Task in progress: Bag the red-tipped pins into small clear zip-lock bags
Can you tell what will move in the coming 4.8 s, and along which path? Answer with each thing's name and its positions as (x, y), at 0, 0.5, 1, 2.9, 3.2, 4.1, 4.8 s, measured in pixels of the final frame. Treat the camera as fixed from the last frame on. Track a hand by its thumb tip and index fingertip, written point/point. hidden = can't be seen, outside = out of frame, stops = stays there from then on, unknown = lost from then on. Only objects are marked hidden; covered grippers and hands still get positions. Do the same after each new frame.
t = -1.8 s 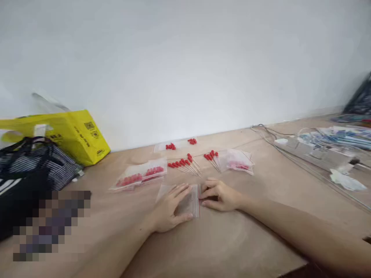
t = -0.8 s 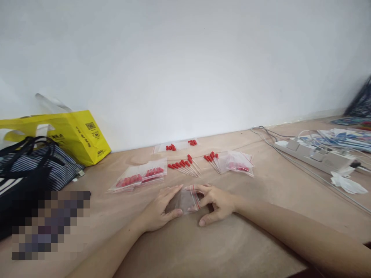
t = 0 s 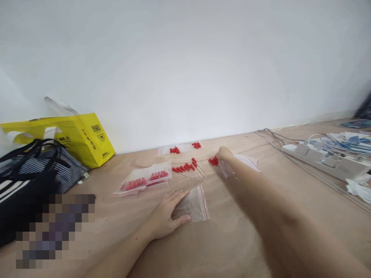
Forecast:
red-tipped pin: hidden (220, 175) (200, 197) (191, 198) stops
red-tipped pin: hidden hidden hidden hidden (221, 179) (203, 192) (195, 198)
left hand: (188, 218)/(189, 193) (188, 215)/(188, 191) (191, 212)/(192, 190) (176, 217)/(181, 197) stops
right hand: (217, 157)/(218, 156) (228, 160)/(227, 161) (203, 194)/(203, 189) unknown

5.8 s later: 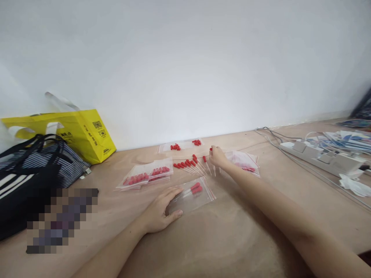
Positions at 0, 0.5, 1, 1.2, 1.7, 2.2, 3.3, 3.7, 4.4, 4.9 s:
red-tipped pin: (212, 158) (213, 176) (202, 189) (194, 196) (193, 195) (193, 195) hidden hidden hidden hidden
red-tipped pin: (206, 164) (206, 164) (206, 164) (206, 164) (206, 164) hidden (201, 193) (197, 197) stops
right hand: (209, 154)/(209, 151) (217, 167)/(218, 164) (204, 190)/(206, 187) (204, 194)/(205, 193) (207, 162)/(208, 161) unknown

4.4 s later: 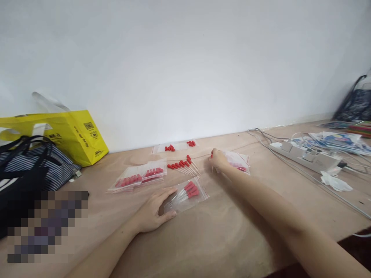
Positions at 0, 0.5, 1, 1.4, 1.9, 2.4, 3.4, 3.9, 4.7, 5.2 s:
small clear zip-lock bag: (187, 195) (187, 194) (186, 194) (184, 195) (183, 196) (185, 196) (182, 186) (180, 184) stops
red-tipped pin: (212, 160) (211, 166) (210, 181) (198, 191) (191, 196) (191, 203) hidden hidden hidden hidden
left hand: (174, 212)/(177, 190) (174, 211)/(178, 190) (175, 211)/(178, 190) (175, 211)/(179, 190) (175, 211)/(178, 190) (174, 210)/(179, 193) (176, 205)/(180, 196) (175, 199)/(175, 205) (174, 201)/(177, 201) (172, 198)/(176, 199)
right hand: (211, 161)/(212, 156) (213, 157)/(211, 153) (213, 176)/(216, 173) (203, 190)/(203, 188) (203, 194)/(200, 192) (202, 202)/(203, 197) (197, 198)/(193, 195) (181, 198)/(182, 195) (198, 193)/(196, 192) (198, 192)/(199, 193)

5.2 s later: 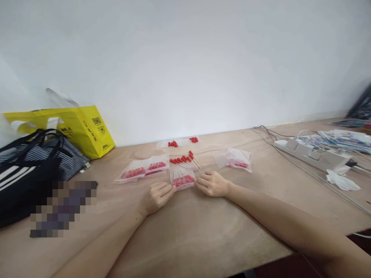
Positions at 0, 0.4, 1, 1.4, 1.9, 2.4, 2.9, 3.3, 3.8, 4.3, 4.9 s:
small clear zip-lock bag: (183, 177) (182, 176) (180, 176) (181, 178) (181, 178) (182, 182) (224, 153) (216, 154) stops
small clear zip-lock bag: hidden hidden hidden hidden hidden hidden hidden hidden (236, 156) (188, 171) (188, 191)
left hand: (173, 190)/(177, 190) (176, 190)/(179, 191) (181, 188)/(184, 188) (173, 190)/(179, 188) (168, 191)/(175, 189) (172, 198)/(164, 201) (171, 195)/(170, 199) (172, 194)/(171, 198) (172, 193)/(170, 199) (160, 180)/(165, 171) (189, 203)/(186, 180)
right hand: (198, 185)/(199, 187) (193, 185)/(195, 185) (186, 189)/(189, 189) (191, 188)/(189, 188) (192, 188)/(189, 189) (196, 187)/(194, 189) (231, 155)/(231, 157) (223, 156)/(222, 157) (242, 150)/(243, 150) (205, 156)/(205, 151) (194, 183)/(198, 186)

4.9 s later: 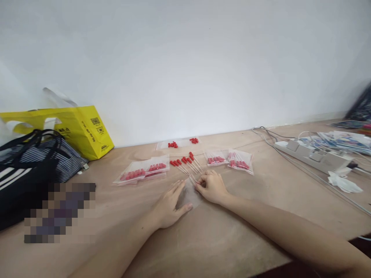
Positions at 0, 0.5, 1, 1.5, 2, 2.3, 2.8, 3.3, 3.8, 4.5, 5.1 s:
small clear zip-lock bag: (189, 193) (185, 196) (182, 193) (183, 191) (183, 192) (183, 192) (183, 191) (185, 190) (187, 192) stops
red-tipped pin: hidden hidden (194, 160) (194, 160) (194, 160) (200, 158) (207, 172) (191, 185) (186, 189) stops
red-tipped pin: hidden hidden hidden hidden hidden hidden hidden (196, 164) (196, 164) (201, 155) (204, 177)
left hand: (191, 206)/(187, 182) (182, 211)/(185, 184) (180, 209)/(180, 180) (182, 203)/(179, 178) (181, 203)/(179, 180) (181, 203)/(180, 180) (182, 201)/(179, 180) (182, 202)/(180, 176) (176, 201)/(178, 180) stops
right hand: (195, 186)/(199, 188) (194, 203)/(199, 203) (196, 195)/(196, 203) (199, 162)/(198, 163) (195, 163)/(196, 161) (199, 164)/(201, 157) (206, 168)/(211, 165) (196, 179)/(196, 177) (196, 184)/(196, 185) (199, 155)/(198, 147) (211, 171)/(212, 168)

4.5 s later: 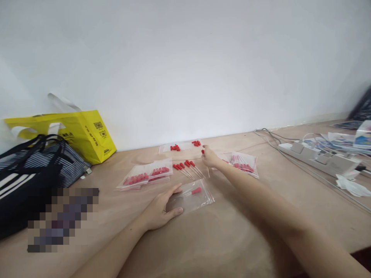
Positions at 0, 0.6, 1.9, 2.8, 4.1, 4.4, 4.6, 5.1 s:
red-tipped pin: (205, 158) (209, 181) (194, 196) stops
red-tipped pin: (195, 168) (195, 168) (198, 163) (211, 185) (195, 199) stops
red-tipped pin: hidden hidden hidden hidden hidden hidden (212, 157) (222, 175)
right hand: (202, 158)/(201, 150) (215, 174)/(216, 171) (194, 163)/(197, 163) (218, 174)/(221, 173) unknown

